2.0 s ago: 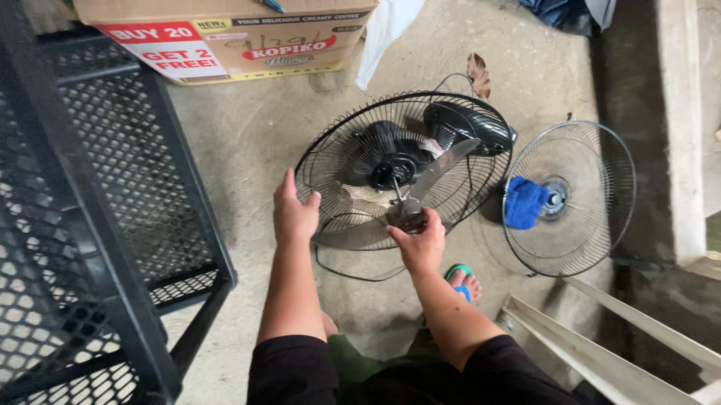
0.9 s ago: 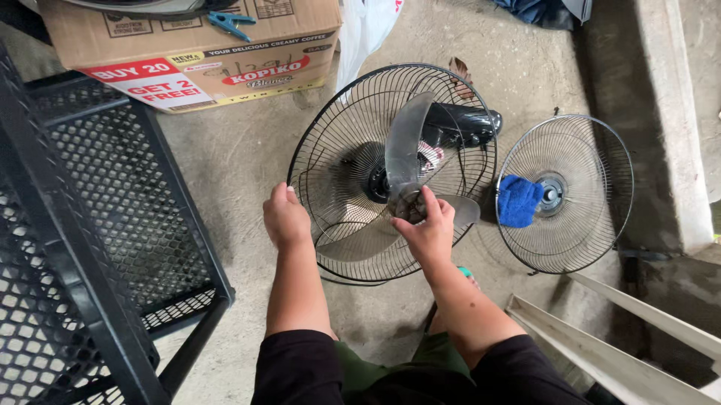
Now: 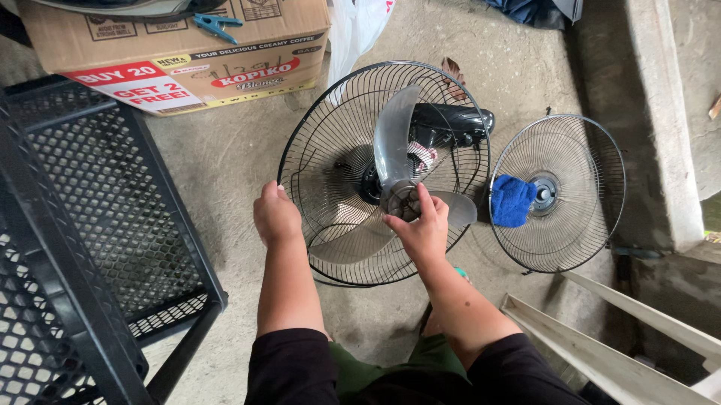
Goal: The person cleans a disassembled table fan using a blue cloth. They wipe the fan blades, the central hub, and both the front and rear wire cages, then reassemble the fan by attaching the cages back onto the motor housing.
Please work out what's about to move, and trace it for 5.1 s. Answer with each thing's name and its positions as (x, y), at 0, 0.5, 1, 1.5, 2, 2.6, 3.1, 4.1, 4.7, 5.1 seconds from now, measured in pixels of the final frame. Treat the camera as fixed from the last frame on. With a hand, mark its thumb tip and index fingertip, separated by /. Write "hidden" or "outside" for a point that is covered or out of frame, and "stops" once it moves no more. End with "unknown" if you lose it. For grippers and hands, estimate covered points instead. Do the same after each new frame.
black table fan with rear wire cage: (385, 173) (385, 176) (389, 175) (389, 175) (388, 176) (390, 184) (402, 180) stops
left hand: (278, 187)/(275, 184) (278, 190)/(275, 187) (282, 195)/(277, 190) (282, 202)/(277, 196) (282, 202)/(275, 200) (289, 218)/(283, 217) (323, 214)/(307, 206) (529, 211)/(523, 203) stops
right hand: (387, 221)/(421, 185) (386, 218)/(419, 185) (383, 209)/(415, 184) (394, 212)/(418, 196) (395, 223)/(417, 197) (400, 228)/(412, 209) (441, 231)/(451, 218) (523, 199)/(530, 197) (520, 208)/(529, 190) (531, 191)/(551, 181)

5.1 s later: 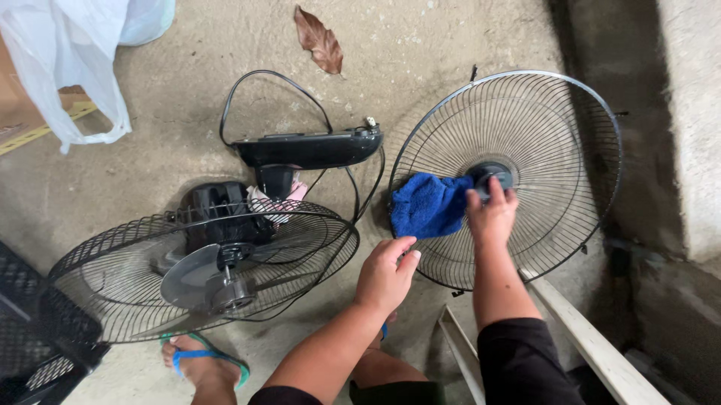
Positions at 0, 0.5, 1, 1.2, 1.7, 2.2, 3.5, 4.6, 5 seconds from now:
blue cloth: (428, 205) (432, 203) (355, 250) (298, 297) outside outside outside outside outside
round black blade cap: (489, 185) (474, 189) (364, 289) (309, 328) (207, 361) hidden hidden hidden hidden
left hand: (416, 252)/(412, 239) (403, 258)/(399, 244) (335, 316)/(325, 281) (288, 343)/(297, 315) (206, 378)/(214, 359) outside outside outside outside
right hand: (468, 192)/(496, 176) (442, 212)/(469, 185) (364, 304)/(355, 291) (316, 349)/(299, 340) outside outside outside outside outside

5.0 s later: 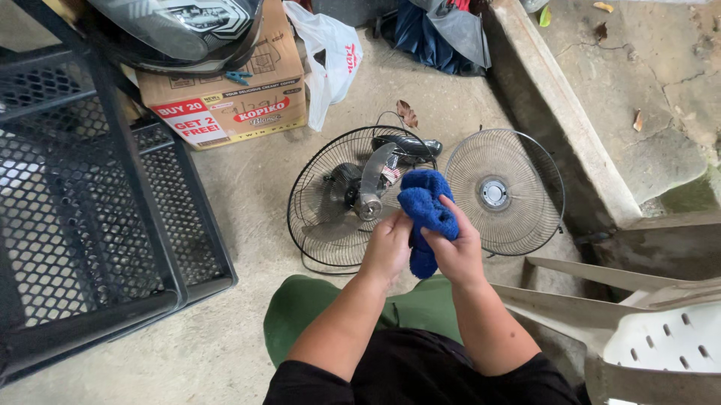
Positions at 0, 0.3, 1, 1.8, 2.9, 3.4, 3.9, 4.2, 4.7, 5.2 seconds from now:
blue cloth: (426, 214) (441, 209) (447, 213) (459, 214) (450, 222) (450, 223) (453, 239) (445, 224) (448, 232) (444, 222)
round black blade cap: hidden hidden (435, 227) (428, 222) (423, 223) (427, 215) (430, 246) (418, 211) (420, 237) hidden
left hand: (409, 211)/(424, 211) (423, 217)/(435, 209) (433, 230)/(439, 214) (418, 220)/(428, 207) (417, 223)/(422, 214) (419, 221)/(422, 217) (426, 241)/(429, 237) (415, 224)/(419, 220) (426, 248)/(426, 216) (422, 232)/(427, 229)
right hand: (425, 230)/(439, 199) (441, 213)/(452, 188) (454, 215)/(455, 192) (462, 227)/(469, 193) (454, 225)/(453, 203) (454, 222)/(453, 203) (459, 241)/(456, 217) (448, 226)/(449, 200) (452, 228)/(445, 204) (456, 243)/(463, 210)

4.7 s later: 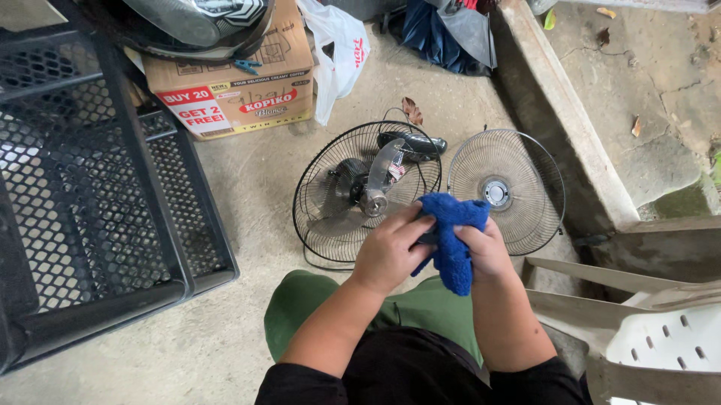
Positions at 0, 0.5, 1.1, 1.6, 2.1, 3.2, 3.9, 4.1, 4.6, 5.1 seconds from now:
blue cloth: (453, 231) (450, 220) (441, 215) (443, 217) (443, 226) (447, 217) (434, 225) (431, 224) (426, 224) (426, 227)
round black blade cap: (427, 234) hidden hidden (420, 222) hidden (418, 229) hidden hidden hidden hidden
left hand: (432, 245)/(433, 213) (428, 229)/(433, 227) (424, 225)/(427, 213) (422, 229)/(422, 221) (416, 226)/(421, 218) (420, 228)/(424, 211) (421, 228)/(432, 224) (419, 223)/(424, 225) (411, 216)/(423, 223) (413, 222)/(426, 228)
right hand: (458, 226)/(450, 202) (462, 241)/(470, 209) (443, 218)/(454, 198) (444, 216)/(454, 197) (445, 231)/(449, 206) (457, 219)/(457, 194) (440, 227)/(442, 206) (431, 234)/(436, 206) (426, 238)/(432, 208) (425, 239)/(433, 212)

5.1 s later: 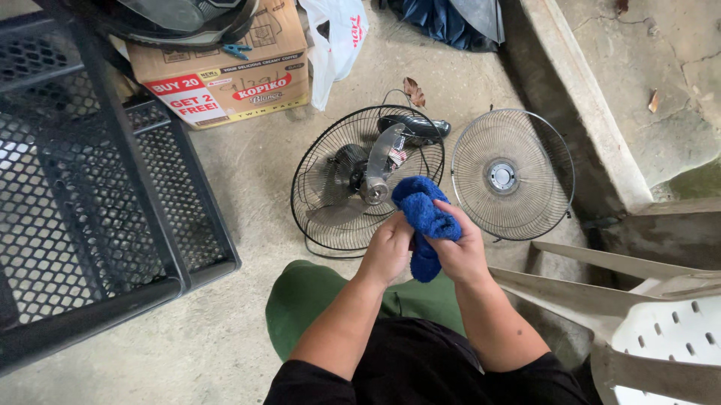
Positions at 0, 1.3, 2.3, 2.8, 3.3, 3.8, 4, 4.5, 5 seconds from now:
blue cloth: (426, 219) (433, 221) (431, 223) (434, 214) (422, 220) (418, 220) (430, 222) (430, 225) (448, 223)
round black blade cap: hidden (416, 212) (413, 221) (410, 226) (413, 229) (416, 233) (417, 234) (422, 236) (427, 237)
left hand: (412, 216)/(426, 221) (413, 221)/(413, 204) (412, 225)/(413, 207) (408, 223)/(412, 210) (402, 217)/(416, 225) (410, 219)/(418, 235) (413, 222)/(420, 218) (417, 234)/(418, 216) (423, 245)/(424, 230)
right hand: (425, 232)/(433, 204) (435, 217)/(440, 197) (434, 225)/(439, 202) (446, 218)/(447, 194) (427, 236)/(431, 209) (424, 239)/(430, 215) (439, 225)/(444, 204) (436, 230)/(441, 205) (461, 212)/(456, 200)

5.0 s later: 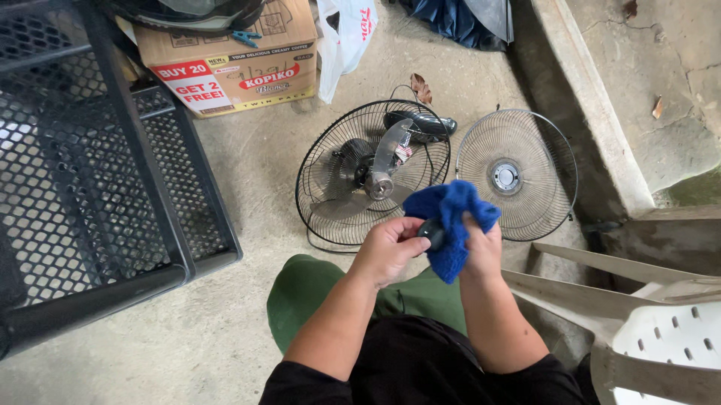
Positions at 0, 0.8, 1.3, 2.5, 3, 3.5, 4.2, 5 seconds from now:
blue cloth: (453, 220) (446, 228) (449, 232) (425, 237) (427, 237) (487, 212) (476, 169) (476, 169)
round black blade cap: (431, 234) (426, 230) (427, 237) (382, 225) (384, 221) (410, 216) (446, 184) (402, 200)
left hand: (427, 241)/(428, 226) (430, 238)/(429, 229) (418, 252)/(424, 246) (400, 231)/(387, 207) (403, 228)/(388, 211) (423, 212)/(415, 215) (442, 180)/(440, 184) (351, 201)/(345, 201)
right hand: (467, 209)/(462, 197) (453, 228)/(455, 211) (465, 224)/(449, 211) (432, 227)/(437, 214) (435, 227)/(440, 216) (501, 203)/(508, 191) (449, 206)/(454, 185) (400, 204)/(407, 197)

